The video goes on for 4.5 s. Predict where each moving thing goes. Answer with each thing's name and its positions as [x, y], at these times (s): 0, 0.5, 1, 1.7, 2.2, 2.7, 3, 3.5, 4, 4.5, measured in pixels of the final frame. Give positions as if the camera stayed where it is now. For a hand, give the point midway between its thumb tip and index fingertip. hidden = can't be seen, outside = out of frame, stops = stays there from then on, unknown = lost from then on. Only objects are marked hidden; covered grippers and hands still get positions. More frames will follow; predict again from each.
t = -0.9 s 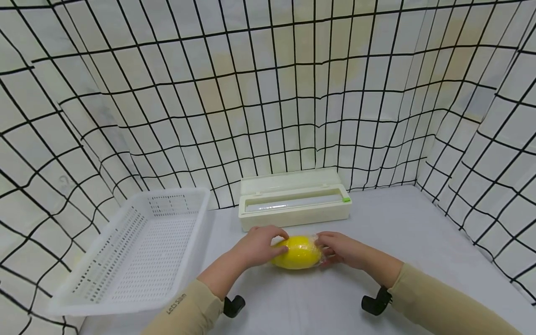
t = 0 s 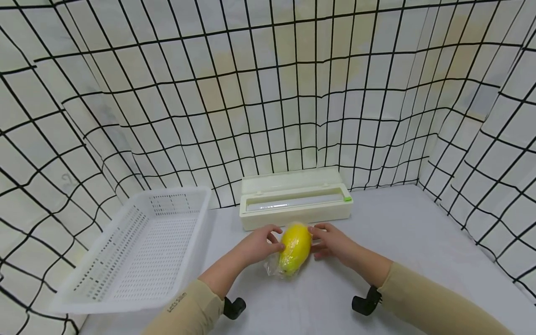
left hand: [274, 240] [276, 238] [272, 229] [278, 227] stops
right hand: [300, 229] [291, 228] [294, 227] [304, 278] [303, 276] [305, 269] [310, 271] [308, 273] [300, 278] [299, 285]

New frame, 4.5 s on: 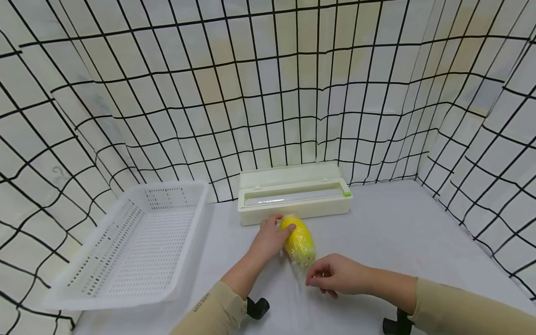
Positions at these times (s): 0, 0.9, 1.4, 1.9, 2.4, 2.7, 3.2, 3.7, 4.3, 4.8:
left hand: [278, 220] [279, 222] [277, 222] [276, 223] [280, 248] [284, 266] [292, 267] [292, 253] stops
right hand: [298, 281] [306, 273] [314, 272] [316, 272] [311, 267] [307, 271] [307, 267] [303, 251] stops

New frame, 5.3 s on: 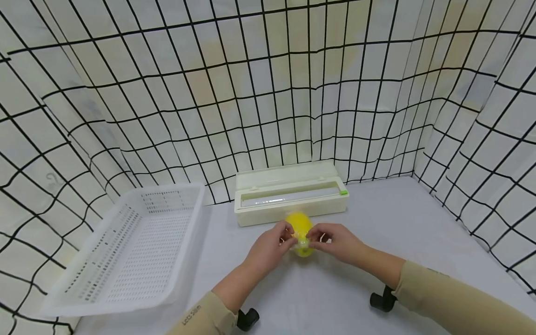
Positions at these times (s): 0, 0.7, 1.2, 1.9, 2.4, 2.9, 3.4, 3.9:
left hand: [286, 240] [291, 245] [283, 235] [280, 235] [281, 216] [279, 211] [268, 224] [266, 236]
right hand: [297, 243] [300, 241] [300, 242] [301, 242] [304, 241] [299, 244] [303, 242] [304, 234]

